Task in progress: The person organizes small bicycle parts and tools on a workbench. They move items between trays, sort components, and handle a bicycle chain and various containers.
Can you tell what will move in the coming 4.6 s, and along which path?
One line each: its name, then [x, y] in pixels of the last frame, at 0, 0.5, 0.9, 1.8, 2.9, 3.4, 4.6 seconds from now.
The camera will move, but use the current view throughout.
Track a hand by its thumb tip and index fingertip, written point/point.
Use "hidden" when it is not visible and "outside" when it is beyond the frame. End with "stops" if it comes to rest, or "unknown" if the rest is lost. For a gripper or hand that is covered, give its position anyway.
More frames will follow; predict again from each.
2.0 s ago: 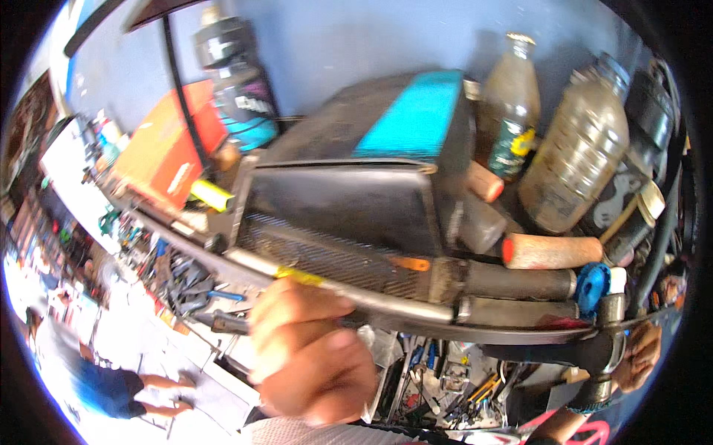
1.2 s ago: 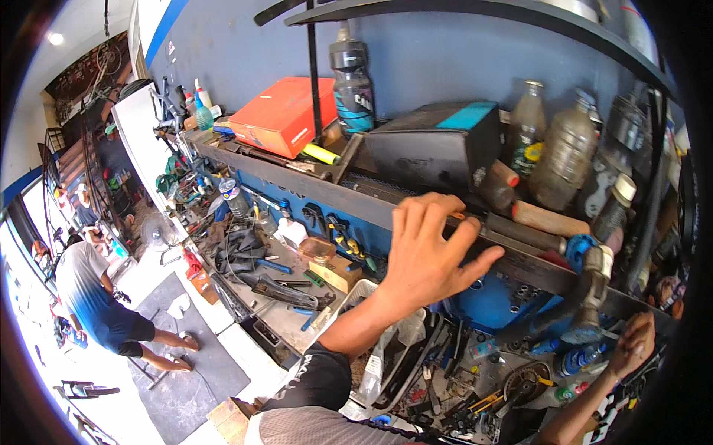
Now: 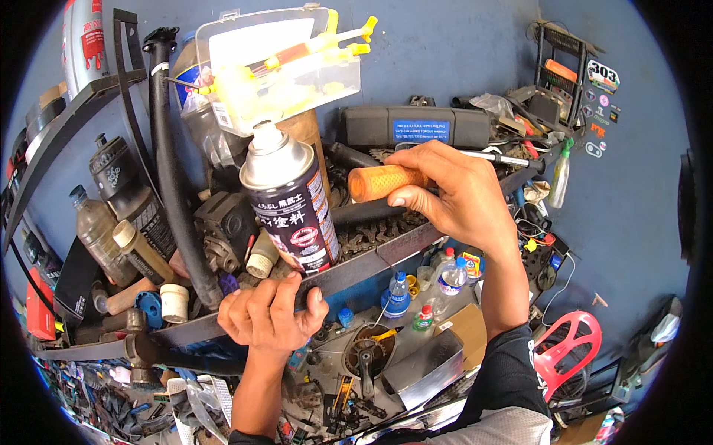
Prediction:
orange-handled tool: [384, 181] [384, 180] [389, 224] [409, 227] stops
black box with red logo: [423, 370] [423, 370] [423, 370] [423, 370] [423, 370] [431, 376] [442, 373]
left hand: [314, 287]/[290, 277] [316, 290]/[288, 279] [306, 283]/[277, 272] [312, 274]/[283, 252] [329, 303]/[274, 278] [404, 409]/[390, 398] [428, 401]/[405, 385]
right hand: [392, 205]/[398, 162] [395, 199]/[401, 159] [397, 260]/[406, 200] [494, 410]/[499, 405] [528, 404]/[527, 396] [505, 403]/[503, 394] [508, 341]/[502, 331]

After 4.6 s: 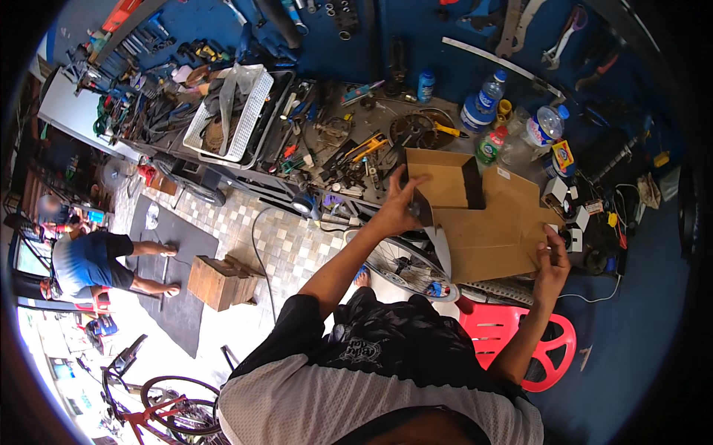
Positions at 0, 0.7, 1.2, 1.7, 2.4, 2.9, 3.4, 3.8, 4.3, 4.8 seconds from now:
black box with red logo: [462, 211] [484, 218] [478, 228] [479, 224] [305, 123] [315, 130] stops
flat brown cardboard box: [515, 191] [515, 191] [515, 191] [515, 191] [515, 191] [515, 191] [517, 208] [519, 203] [510, 204] [511, 204]
left hand: [427, 223]/[426, 179] [436, 249]/[432, 203] [422, 263]/[427, 195] [416, 257]/[425, 191] [276, 127]/[276, 129] [441, 192]/[426, 161] [513, 181]/[514, 174] [520, 163]/[516, 154] [507, 167]/[489, 158] [505, 167]/[488, 167]
right hand: [540, 245]/[544, 231] [600, 284]/[584, 238] [569, 304]/[559, 262] [549, 294]/[545, 260] [503, 202]/[495, 186] [588, 274]/[586, 267] [565, 263]/[569, 255] [522, 249]/[529, 234] [519, 245]/[519, 239] [523, 233]/[523, 227]

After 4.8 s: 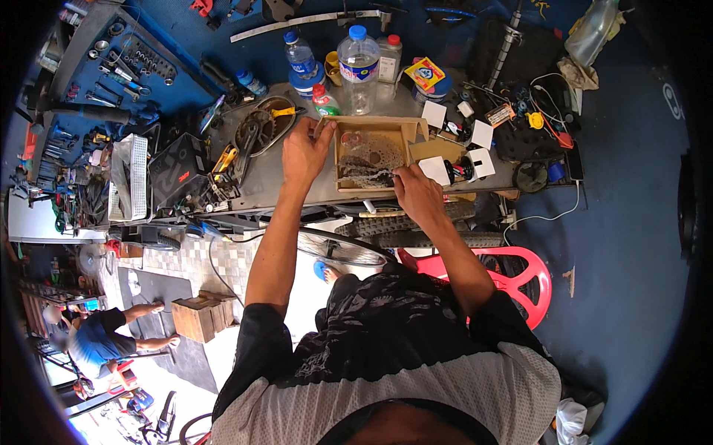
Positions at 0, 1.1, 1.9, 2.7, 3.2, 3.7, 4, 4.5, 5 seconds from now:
bicycle chain: [370, 175] [366, 159] [405, 152] [407, 140] [434, 125] [430, 122] [422, 123] [380, 126] [286, 167]
left hand: [332, 125]/[317, 133] [334, 115]/[319, 116] [333, 104]/[316, 104] [330, 110]/[315, 109] [334, 107]/[312, 104] [332, 113]/[318, 113] [336, 130]/[321, 131] [345, 186]/[336, 170] [270, 213]/[300, 195]
right hand: [398, 180]/[399, 174] [381, 158]/[384, 150] [429, 138]/[419, 133] [434, 124]/[424, 119] [457, 112]/[446, 102] [453, 110]/[442, 101] [444, 110]/[433, 99] [400, 108]/[392, 99] [288, 145]/[287, 135]

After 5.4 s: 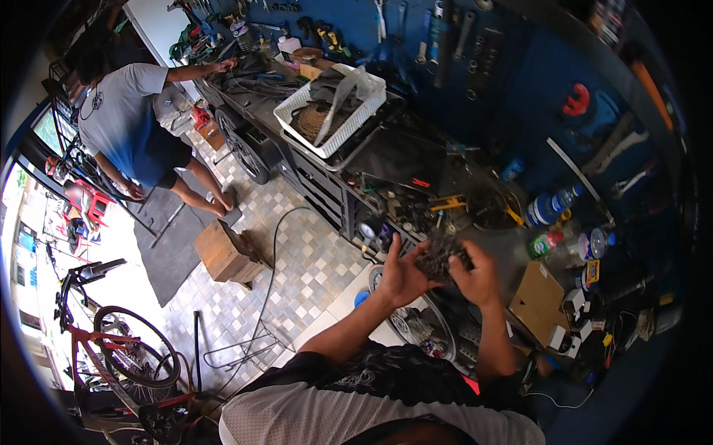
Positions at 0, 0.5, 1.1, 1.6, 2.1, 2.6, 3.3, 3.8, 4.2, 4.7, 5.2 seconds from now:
flat brown cardboard box: [539, 303] [539, 303] [539, 303] [539, 303] [533, 299] [528, 302] [463, 188] [366, 133] [417, 149] stops
bicycle chain: [439, 256] [356, 191] [301, 116] hidden hidden hidden hidden hidden hidden hidden hidden
left hand: [400, 236]/[441, 242] [336, 165]/[355, 169] [293, 67]/[286, 83] [481, 217]/[477, 215] [526, 290]/[507, 284] [524, 297]/[515, 289] [446, 191]/[437, 188] [365, 138]/[329, 136] [430, 175]/[410, 148] [561, 325]/[579, 301] [547, 349]/[568, 313]
right hand: [454, 258]/[456, 243] [379, 213]/[385, 181] [485, 278]/[497, 262] [564, 327]/[574, 321] [529, 337]/[545, 322] [532, 341]/[538, 328] [527, 339]/[533, 327] [518, 356]/[527, 349] [558, 372]/[563, 371] [556, 358]/[585, 335] [550, 355]/[575, 330]

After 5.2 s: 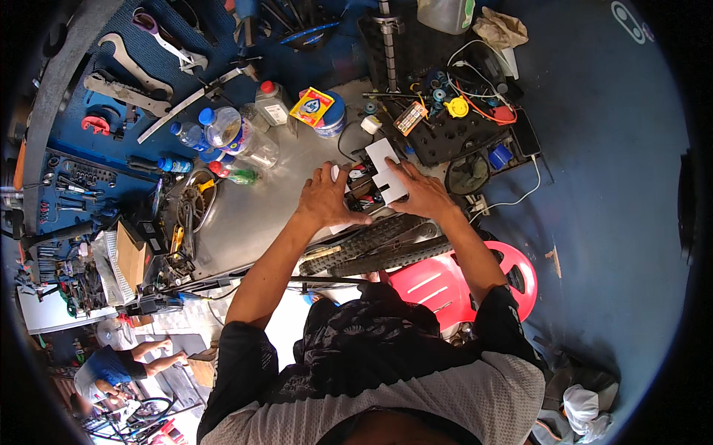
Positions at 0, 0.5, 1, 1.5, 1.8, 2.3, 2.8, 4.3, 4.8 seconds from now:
small white parts box: [370, 197] [312, 224] [255, 247] [261, 246] [261, 245] [230, 252] stops
small white parts box: [360, 165] [306, 193] [246, 221] [250, 220] [251, 219] [219, 228] stops
blue tub with yellow packet on top: [319, 111] [319, 111] [315, 112] [348, 88] [329, 94] [348, 86] stops
square bottle with red cap: [273, 105] [273, 105] [273, 105] [273, 105] [273, 105] [269, 108] [302, 95] stops
large clear bottle with blue cap: [237, 136] [237, 136] [237, 136] [237, 136] [237, 136] [236, 133] [244, 209] [214, 287] [252, 118]
translucent plastic cup: hidden hidden hidden hidden hidden hidden [224, 123] [230, 132] [322, 166]
left hand: [365, 221]/[348, 163] [299, 246]/[288, 195] [241, 269]/[233, 224] [247, 267]/[235, 223] [247, 266]/[234, 222] [255, 156]/[201, 130] [263, 221]/[203, 201] [239, 299]/[176, 300] [264, 129]/[217, 107]
right hand: [394, 208]/[388, 158] [339, 235]/[331, 197] [313, 148]/[337, 99] [367, 92]/[353, 71] [348, 97]/[334, 78] [273, 109]/[281, 78] [309, 95]/[313, 64] [281, 133]/[275, 130] [378, 181]/[375, 175]

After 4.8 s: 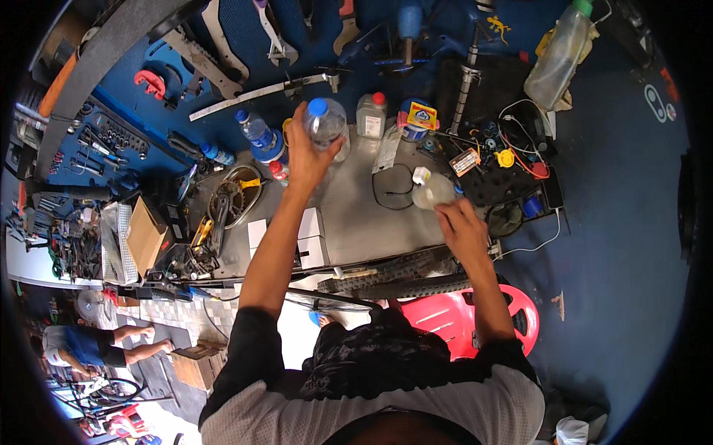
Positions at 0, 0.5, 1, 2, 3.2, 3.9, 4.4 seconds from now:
large clear bottle with blue cap: [326, 127] [323, 97] [327, 112] [340, 109] stops
translucent plastic cup: [432, 192] [503, 277] [466, 419] hidden hidden hidden hidden
small yellow cup: [289, 130] [289, 130] [289, 130] [289, 130] [314, 138] [310, 131] [310, 131]
small water bottle with blue label: [255, 130] [255, 130] [255, 130] [255, 130] [255, 130] [255, 130] [223, 142]
left hand: [341, 141]/[300, 105] [345, 111]/[306, 83] [373, 155]/[346, 121] [279, 165]/[275, 153] [322, 148]/[313, 147] [264, 146]/[232, 140] [246, 145]/[221, 139]
right hand: [441, 214]/[441, 208] [470, 294]/[474, 287] [453, 416]/[456, 413] [419, 311]/[422, 309] [433, 294]/[439, 291] [432, 293]/[437, 289] [437, 302]/[443, 296]

